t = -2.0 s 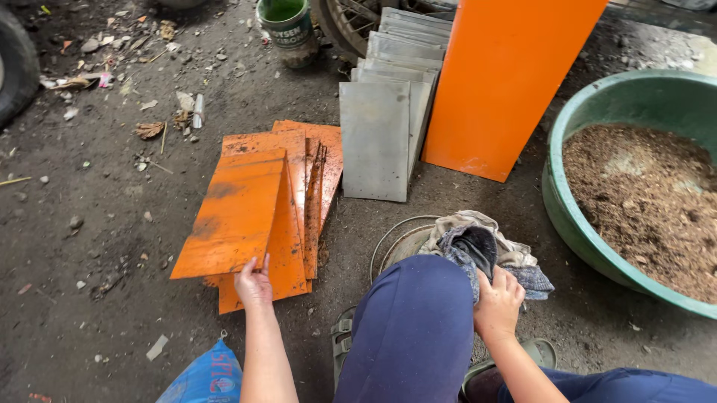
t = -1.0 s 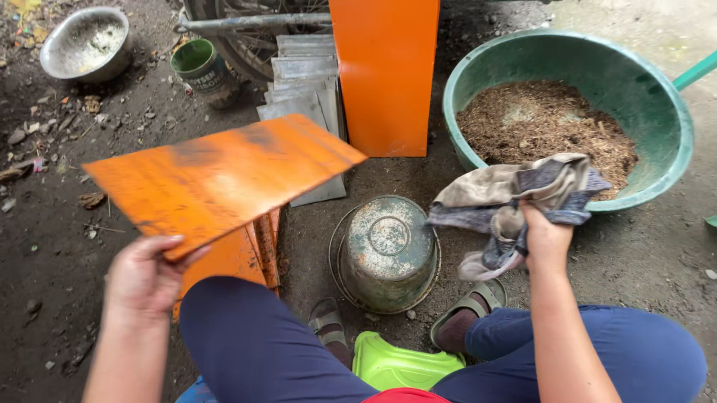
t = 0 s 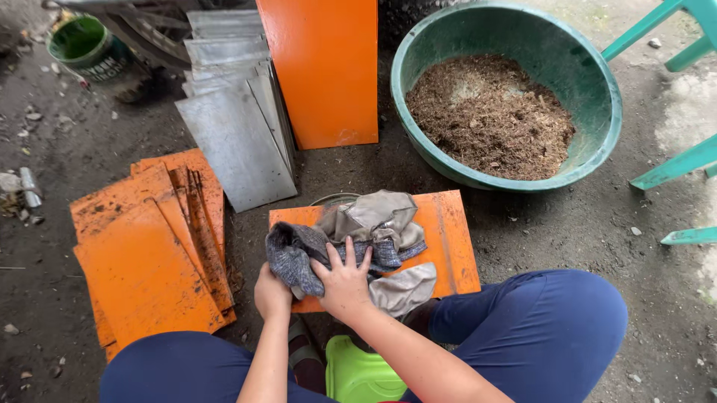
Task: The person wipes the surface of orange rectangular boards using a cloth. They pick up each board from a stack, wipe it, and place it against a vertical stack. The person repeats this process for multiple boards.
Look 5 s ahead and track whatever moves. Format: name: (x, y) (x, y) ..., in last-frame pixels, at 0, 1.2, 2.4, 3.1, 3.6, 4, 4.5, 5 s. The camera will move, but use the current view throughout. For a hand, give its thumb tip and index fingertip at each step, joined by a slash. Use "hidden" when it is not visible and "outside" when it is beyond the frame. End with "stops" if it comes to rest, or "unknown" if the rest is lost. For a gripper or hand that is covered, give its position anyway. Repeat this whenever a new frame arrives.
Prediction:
orange rectangular board: (375, 251) (353, 247) (376, 231) (370, 233) (367, 236) (364, 227) (368, 229) (372, 232)
grey and beige cloth: (353, 249) (394, 184) (340, 226) (494, 137) (370, 232) (412, 191) (510, 115) (342, 229)
left hand: (276, 267)/(275, 265) (259, 254)/(264, 264) (270, 256)/(271, 256) (260, 248)/(259, 246) (282, 283)/(285, 276) (287, 278)/(291, 271) (278, 268)/(273, 261) (278, 272)/(272, 264)
right hand: (320, 292)/(311, 262) (367, 232)/(376, 201) (308, 260)/(297, 238) (487, 158)/(504, 130) (333, 284)/(305, 268) (381, 211)/(374, 183) (522, 100)/(541, 84) (318, 268)/(322, 230)

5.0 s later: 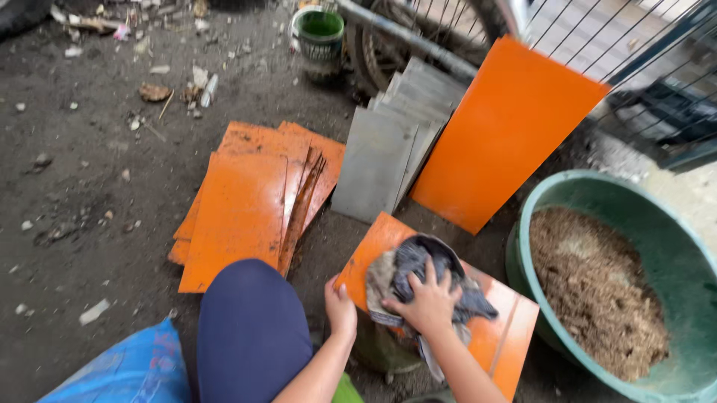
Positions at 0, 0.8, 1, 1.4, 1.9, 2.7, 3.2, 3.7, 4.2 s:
orange rectangular board: (439, 308) (429, 307) (434, 310) (433, 312) (427, 305) (424, 307) (439, 301) (428, 293) (432, 275)
grey and beige cloth: (423, 289) (449, 220) (441, 224) (423, 280) (597, 369) (516, 340) (402, 282) (563, 372) (523, 342)
left hand: (342, 282)/(340, 272) (333, 287)/(333, 278) (338, 265)/(331, 255) (349, 264)/(346, 256) (343, 261)/(339, 253) (355, 260)/(345, 240) (341, 258)/(338, 244) (355, 241)/(344, 233) (343, 198)/(355, 203)
right hand: (383, 305)/(406, 277) (431, 204)/(429, 196) (416, 230)/(416, 216) (398, 290)/(403, 269) (598, 354)/(627, 355) (474, 334)/(487, 317) (368, 294)/(370, 276) (571, 343)/(588, 340) (522, 330)/(524, 310)

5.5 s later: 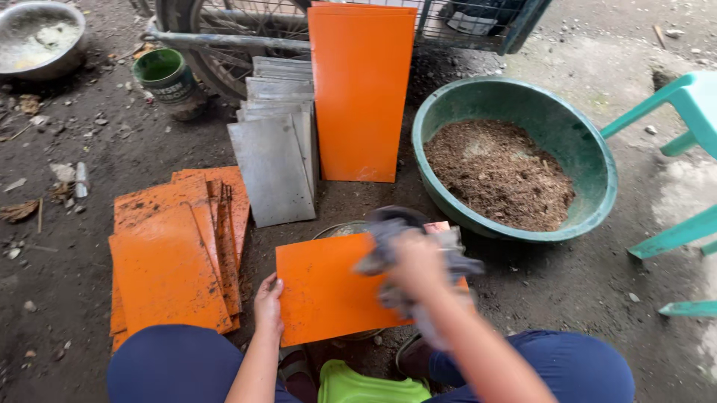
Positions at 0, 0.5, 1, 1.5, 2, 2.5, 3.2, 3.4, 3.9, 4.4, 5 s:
orange rectangular board: (367, 284) (372, 291) (368, 302) (369, 284) (367, 277) (358, 275) (374, 260) (385, 263) (379, 269) (382, 266) (376, 265)
grey and beige cloth: (417, 263) (349, 265) (379, 265) (479, 246) (357, 282) (482, 281) (390, 260) (340, 266) (357, 192) (413, 226) (435, 220)
left hand: (281, 273)/(281, 266) (269, 286)/(275, 292) (285, 281)/(274, 302) (283, 283)/(285, 306) (273, 267)/(276, 291) (274, 270)/(277, 293) (260, 296)/(288, 283) (266, 293)/(294, 286) (268, 307)/(290, 294) (264, 298)/(282, 289) (350, 219)/(379, 218)
right hand: (396, 271)/(402, 255) (320, 290)/(309, 278) (360, 291)/(349, 283) (483, 234)/(491, 228) (324, 308)/(319, 288) (462, 275)/(482, 267) (368, 293)/(356, 277) (323, 305)/(303, 298) (334, 202)/(327, 188) (395, 232)/(391, 213) (432, 226)/(459, 209)

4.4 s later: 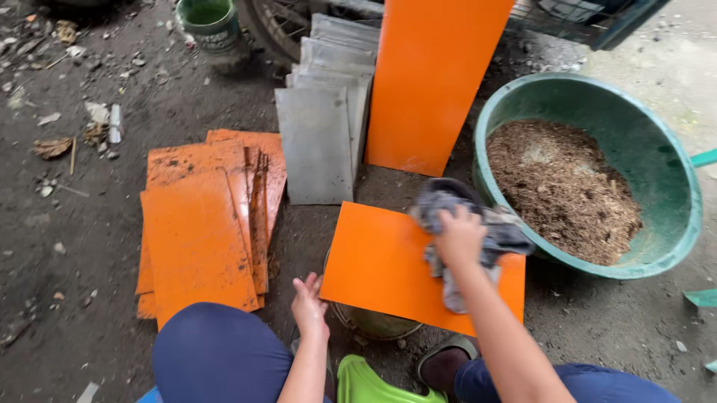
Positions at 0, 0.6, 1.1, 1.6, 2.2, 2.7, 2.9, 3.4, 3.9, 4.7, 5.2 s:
orange rectangular board: (421, 269) (419, 270) (419, 270) (419, 270) (409, 272) (417, 271) (416, 254) (419, 248) (439, 253) (426, 251) (432, 248)
grey and beige cloth: (465, 233) (505, 239) (550, 215) (535, 231) (508, 266) (517, 278) (535, 269) (598, 228) (372, 208) (574, 211) (425, 210)
left hand: (294, 281)/(311, 273) (399, 215)/(428, 217) (405, 162)/(428, 170) (332, 183)/(312, 177) (326, 237)/(308, 227) (337, 188)/(341, 200) (325, 185)/(335, 184) (311, 219)/(316, 214) (321, 224)/(315, 209) (321, 216)/(321, 213) (323, 218)/(324, 213)
right hand: (443, 236)/(441, 214) (501, 246)/(535, 231) (520, 213)/(538, 195) (506, 219)/(513, 199) (489, 246)/(488, 243) (522, 251)/(518, 247) (543, 247)/(539, 236) (568, 229)/(583, 203) (330, 234)/(329, 218) (524, 221)/(536, 201) (388, 232)/(391, 218)

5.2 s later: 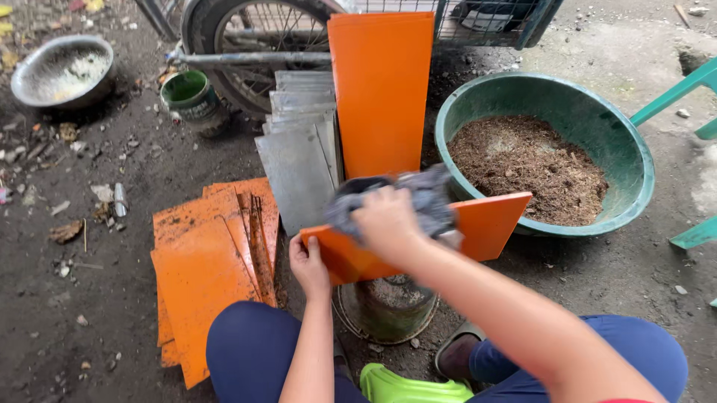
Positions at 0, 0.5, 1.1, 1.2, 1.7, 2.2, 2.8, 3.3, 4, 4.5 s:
orange rectangular board: (412, 241) (418, 238) (402, 240) (389, 240) (454, 197) (430, 195) (399, 205) (378, 204) (381, 201) (437, 208)
grey and beige cloth: (394, 207) (352, 215) (532, 238) (498, 242) (604, 150) (531, 130) (550, 204) (436, 248) (501, 216) (495, 201)
left hand: (313, 237)/(313, 233) (307, 239)/(305, 233) (288, 240)/(289, 239) (279, 241)/(284, 241) (321, 260)/(337, 250) (394, 135)/(392, 118) (312, 170)/(315, 167) (296, 182)/(298, 182) (276, 215)/(273, 201) (364, 174)/(348, 171)
right hand: (367, 233)/(368, 220) (317, 241)/(318, 231) (533, 225)/(529, 215) (499, 230)/(498, 217) (563, 143)/(580, 112) (471, 127)/(473, 95) (525, 171)/(531, 148) (430, 228)/(429, 207) (469, 218)/(483, 200) (454, 212)/(471, 187)

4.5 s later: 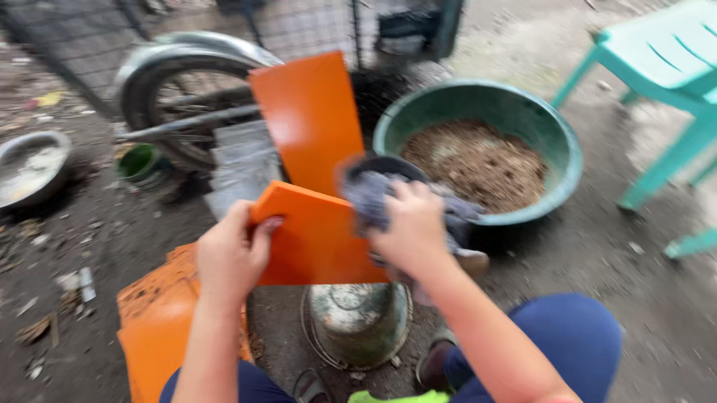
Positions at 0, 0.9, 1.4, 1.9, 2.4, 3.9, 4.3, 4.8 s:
orange rectangular board: (325, 237) (270, 285) (281, 284) (278, 286) (344, 291) (358, 303) (349, 268) (363, 294)
grey and beige cloth: (409, 213) (398, 261) (437, 252) (397, 297) (448, 296) (446, 235) (459, 243) (465, 257)
left hand: (275, 216)/(260, 217) (169, 294)/(166, 296) (172, 295)/(170, 296) (174, 286)/(175, 292) (258, 283)/(254, 294) (274, 320)/(279, 332) (232, 282)/(251, 277) (264, 325)/(269, 312)
right hand: (375, 231)/(384, 205) (405, 244)/(401, 234) (443, 230)/(436, 222) (388, 279)/(392, 269) (436, 269)/(441, 269) (423, 222)/(437, 214) (437, 224)/(438, 213) (480, 281)/(465, 268)

